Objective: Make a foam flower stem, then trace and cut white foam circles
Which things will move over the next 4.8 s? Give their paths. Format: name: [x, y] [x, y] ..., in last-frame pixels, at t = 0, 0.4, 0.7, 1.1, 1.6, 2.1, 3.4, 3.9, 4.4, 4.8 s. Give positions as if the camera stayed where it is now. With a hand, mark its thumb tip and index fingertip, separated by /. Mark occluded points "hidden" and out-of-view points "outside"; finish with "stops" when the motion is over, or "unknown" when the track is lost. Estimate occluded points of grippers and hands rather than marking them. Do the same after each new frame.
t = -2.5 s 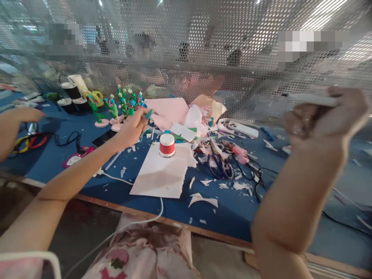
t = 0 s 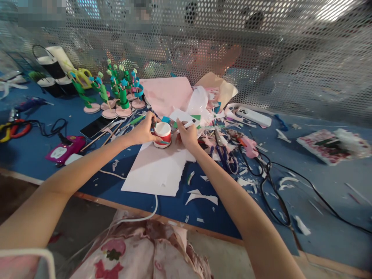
white marker with black cap: [187, 126] [187, 131] [189, 138] [173, 153] [183, 151] [187, 134] [163, 115] [168, 116] [172, 117] [176, 117]
right hand: [175, 120]/[180, 131] [178, 129]/[183, 136] [177, 134]/[182, 143] [160, 147]/[167, 157] [167, 145]/[176, 154] [173, 128]/[182, 139] [151, 122]/[159, 124] unknown

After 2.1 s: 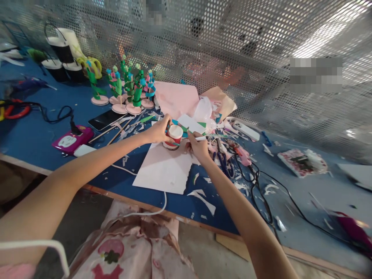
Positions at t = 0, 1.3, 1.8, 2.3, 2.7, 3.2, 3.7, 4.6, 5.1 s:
white marker with black cap: [198, 139] [175, 118] [179, 119] [184, 121] [187, 122] [199, 143] [186, 155] [165, 155] [157, 153]
right hand: [186, 132]/[192, 143] [162, 122]/[169, 125] unknown

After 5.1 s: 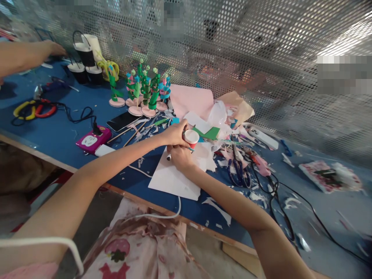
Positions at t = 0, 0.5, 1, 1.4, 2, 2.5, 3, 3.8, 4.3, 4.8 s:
red and white paper cup: [191, 139] [191, 140] [193, 135] [176, 107] [186, 110] [198, 114] stops
white foam sheet: [179, 173] [179, 173] [179, 173] [179, 173] [179, 173] [179, 173] [179, 173] [179, 173] [188, 171] [196, 156]
white marker with black cap: [170, 156] [194, 168] [221, 148] [223, 142] [218, 141] [218, 152] [209, 171] [223, 151] [221, 153] hidden
blue-handled scissors: [238, 168] [238, 168] [238, 168] [238, 168] [238, 168] [238, 168] [238, 168] [238, 168] [238, 169] [252, 162]
left hand: [188, 148]/[186, 131] [189, 148]/[185, 131] [187, 139]/[184, 124] [172, 115]/[176, 105] [192, 136]/[193, 137] [198, 138]/[203, 138] [206, 152]/[209, 155] [176, 158]/[179, 125] [184, 150]/[181, 119] [187, 144]/[193, 117]
right hand: [174, 150]/[169, 148] [186, 161]/[186, 167] [215, 139]/[216, 151] [236, 134]/[225, 143] [229, 138]/[221, 142] [214, 146]/[209, 151] [206, 168]/[201, 167] [226, 151]/[227, 146] [236, 165]/[239, 170] [247, 148]/[244, 155]

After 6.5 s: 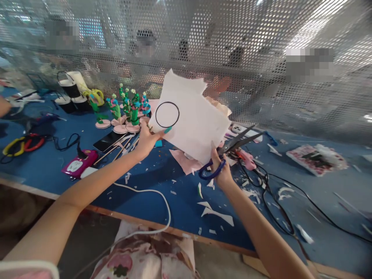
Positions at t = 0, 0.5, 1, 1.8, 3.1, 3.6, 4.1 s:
white foam sheet: [190, 116] [194, 120] [178, 95] [183, 94] [190, 94] [174, 92] [179, 92]
blue-handled scissors: [227, 153] [232, 149] [220, 151] hidden [187, 147] hidden hidden
left hand: [167, 131]/[155, 122] [168, 146]/[166, 138] [162, 125]/[160, 120] [168, 135]/[163, 128] [171, 138]/[164, 131] [165, 128]/[159, 124] [167, 130]/[159, 125]
right hand: [212, 147]/[206, 142] [219, 142]/[215, 137] [201, 151]/[204, 152] unknown

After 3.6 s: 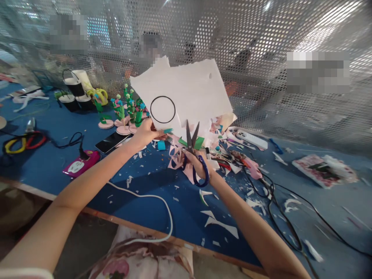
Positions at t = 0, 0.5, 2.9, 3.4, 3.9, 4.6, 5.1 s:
white foam sheet: [183, 96] [189, 97] [203, 107] [179, 93] [175, 174] [180, 179] [180, 179]
white marker with black cap: hidden hidden hidden hidden [212, 164] [212, 160] [218, 153]
left hand: [170, 132]/[164, 127] [172, 134]/[164, 128] [177, 141]/[171, 137] [151, 113]/[146, 104] [159, 141]/[166, 140] [165, 155]/[165, 149] [175, 145]/[175, 139]

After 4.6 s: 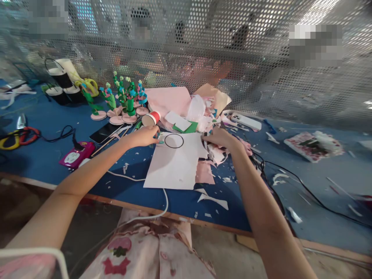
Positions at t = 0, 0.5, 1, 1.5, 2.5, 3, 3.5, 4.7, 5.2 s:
red and white paper cup: [151, 119] [151, 119] [151, 119] [151, 119] [151, 119] [156, 115] [159, 111] [177, 130] [221, 97]
white foam sheet: [174, 160] [174, 160] [174, 160] [174, 160] [174, 160] [174, 160] [174, 160] hidden [165, 132]
white marker with black cap: [206, 143] [211, 136] [205, 119] [178, 101] [206, 126] [228, 117] [216, 122] [195, 129] [239, 113]
left hand: [159, 141]/[158, 136] [167, 130]/[167, 125] [193, 129]/[195, 130] [170, 114]/[171, 115] [183, 134]/[179, 138] [158, 117]/[154, 106] [160, 122]/[155, 105] unknown
right hand: [203, 138]/[209, 138] [208, 129]/[215, 119] [204, 117]/[219, 101] unknown

